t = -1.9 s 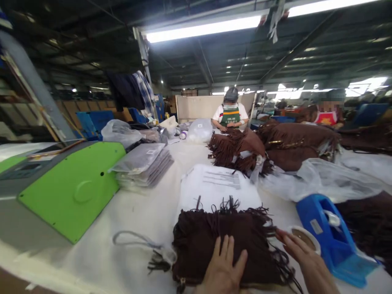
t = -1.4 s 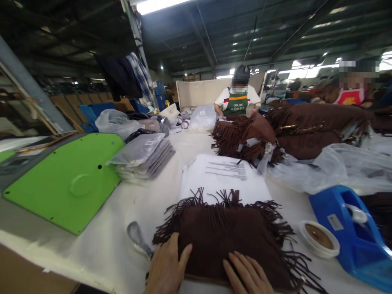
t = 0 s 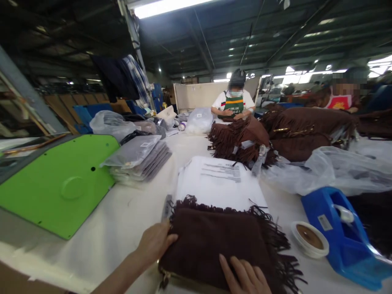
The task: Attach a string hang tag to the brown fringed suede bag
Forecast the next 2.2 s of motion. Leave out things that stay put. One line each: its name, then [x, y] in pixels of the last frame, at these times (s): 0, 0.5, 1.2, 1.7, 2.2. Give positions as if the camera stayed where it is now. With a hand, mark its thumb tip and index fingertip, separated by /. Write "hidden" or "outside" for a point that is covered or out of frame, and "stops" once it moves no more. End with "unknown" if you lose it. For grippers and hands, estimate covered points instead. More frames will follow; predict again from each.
left hand: [174, 230]/[172, 228] [209, 258]/[211, 227] outside [153, 285]/[156, 292] [154, 260]/[166, 243]

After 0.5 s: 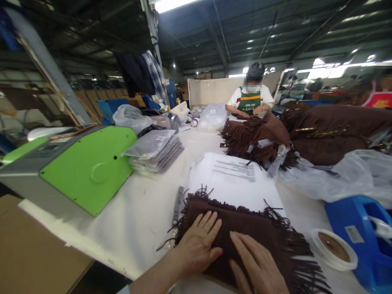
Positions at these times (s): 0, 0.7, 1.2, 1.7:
left hand: [219, 251]/[222, 222] [172, 283]/[175, 281] [166, 267]/[169, 273] [167, 245]/[178, 231]
right hand: [234, 260]/[231, 235] [210, 247]/[205, 230] [201, 270]/[195, 249] [209, 269]/[199, 251]

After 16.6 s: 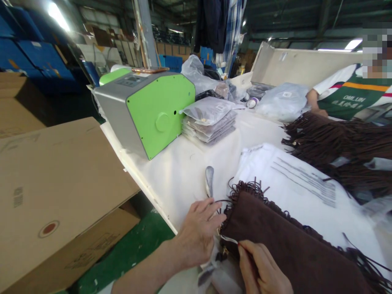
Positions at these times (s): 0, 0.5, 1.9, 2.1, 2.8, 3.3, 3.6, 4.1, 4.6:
kraft hang tag with white string: hidden [227, 233] [221, 233] [225, 229] hidden hidden hidden [241, 281] [242, 278]
left hand: [210, 233]/[224, 217] [213, 224]/[209, 226] [212, 217]/[212, 222] [213, 217]/[212, 223] [214, 217]/[213, 221] [211, 217]/[214, 222] [213, 218]/[215, 221] [225, 216]/[224, 218] [209, 217]/[209, 218]

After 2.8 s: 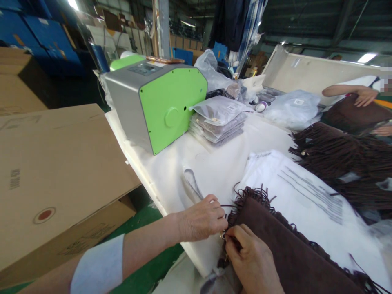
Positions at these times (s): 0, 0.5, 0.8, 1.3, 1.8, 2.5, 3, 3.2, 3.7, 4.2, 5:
kraft hang tag with white string: hidden hidden hidden outside [248, 293] [253, 293] outside [238, 292] [238, 257] [241, 258] [233, 244]
left hand: [218, 222]/[218, 227] [216, 222]/[218, 228] [218, 223]/[219, 227] [232, 223]/[230, 224] [215, 222]/[214, 223] [218, 233]/[219, 242] [205, 241]/[209, 248] [198, 255]/[203, 260] [208, 255]/[214, 262] [208, 265]/[213, 266] [209, 243]/[207, 245]
right hand: [233, 236]/[228, 242] [228, 234]/[226, 239] [229, 233]/[225, 234] [230, 236]/[225, 239] [226, 229]/[225, 241] [223, 232]/[232, 247] [232, 239]/[225, 226] [232, 247]/[223, 236] [227, 279]/[211, 269] [227, 290]/[209, 277] [223, 269]/[217, 263]

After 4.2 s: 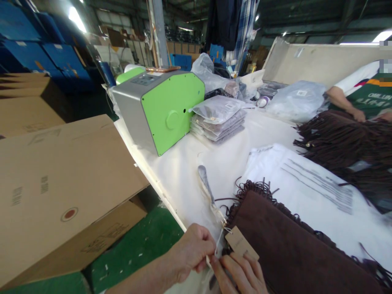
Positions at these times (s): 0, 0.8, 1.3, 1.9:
kraft hang tag with white string: [241, 244] [233, 232] [232, 230] [221, 240]
left hand: [211, 251]/[215, 252] [210, 231]/[209, 233] [205, 238]/[205, 236] [208, 270]/[219, 256]
right hand: [228, 271]/[212, 261] [225, 254]/[219, 250] [246, 249]/[233, 231] [226, 254]/[217, 242]

